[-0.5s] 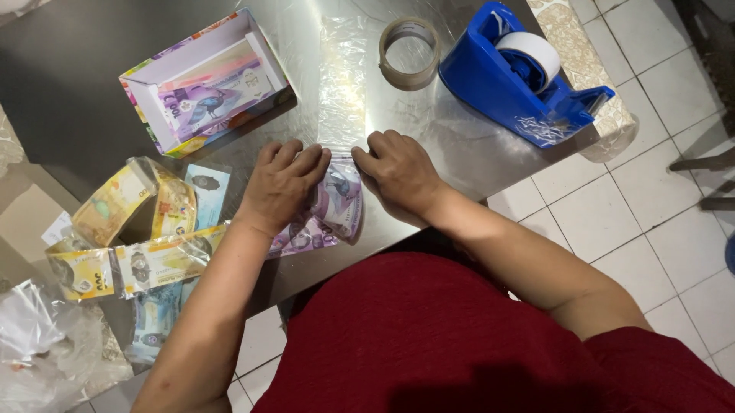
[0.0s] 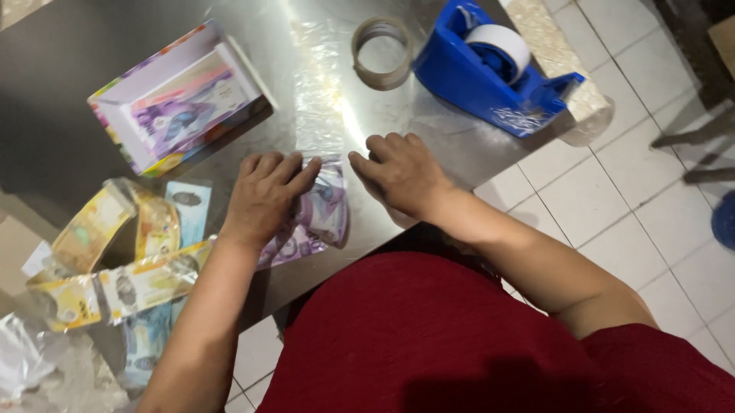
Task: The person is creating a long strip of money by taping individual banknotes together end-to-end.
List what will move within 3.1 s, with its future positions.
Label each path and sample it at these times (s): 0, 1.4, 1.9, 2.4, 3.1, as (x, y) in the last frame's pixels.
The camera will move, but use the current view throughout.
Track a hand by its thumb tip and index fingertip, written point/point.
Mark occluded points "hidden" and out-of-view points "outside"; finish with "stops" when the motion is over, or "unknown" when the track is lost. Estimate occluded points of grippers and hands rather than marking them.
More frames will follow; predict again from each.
piece of clear tape: hidden (563, 80) (557, 104) (544, 150) (311, 151)
right hand: (363, 165)/(358, 156) (582, 88)/(595, 86) (569, 102)/(577, 105) (547, 149)/(552, 146) (316, 151)/(306, 143)

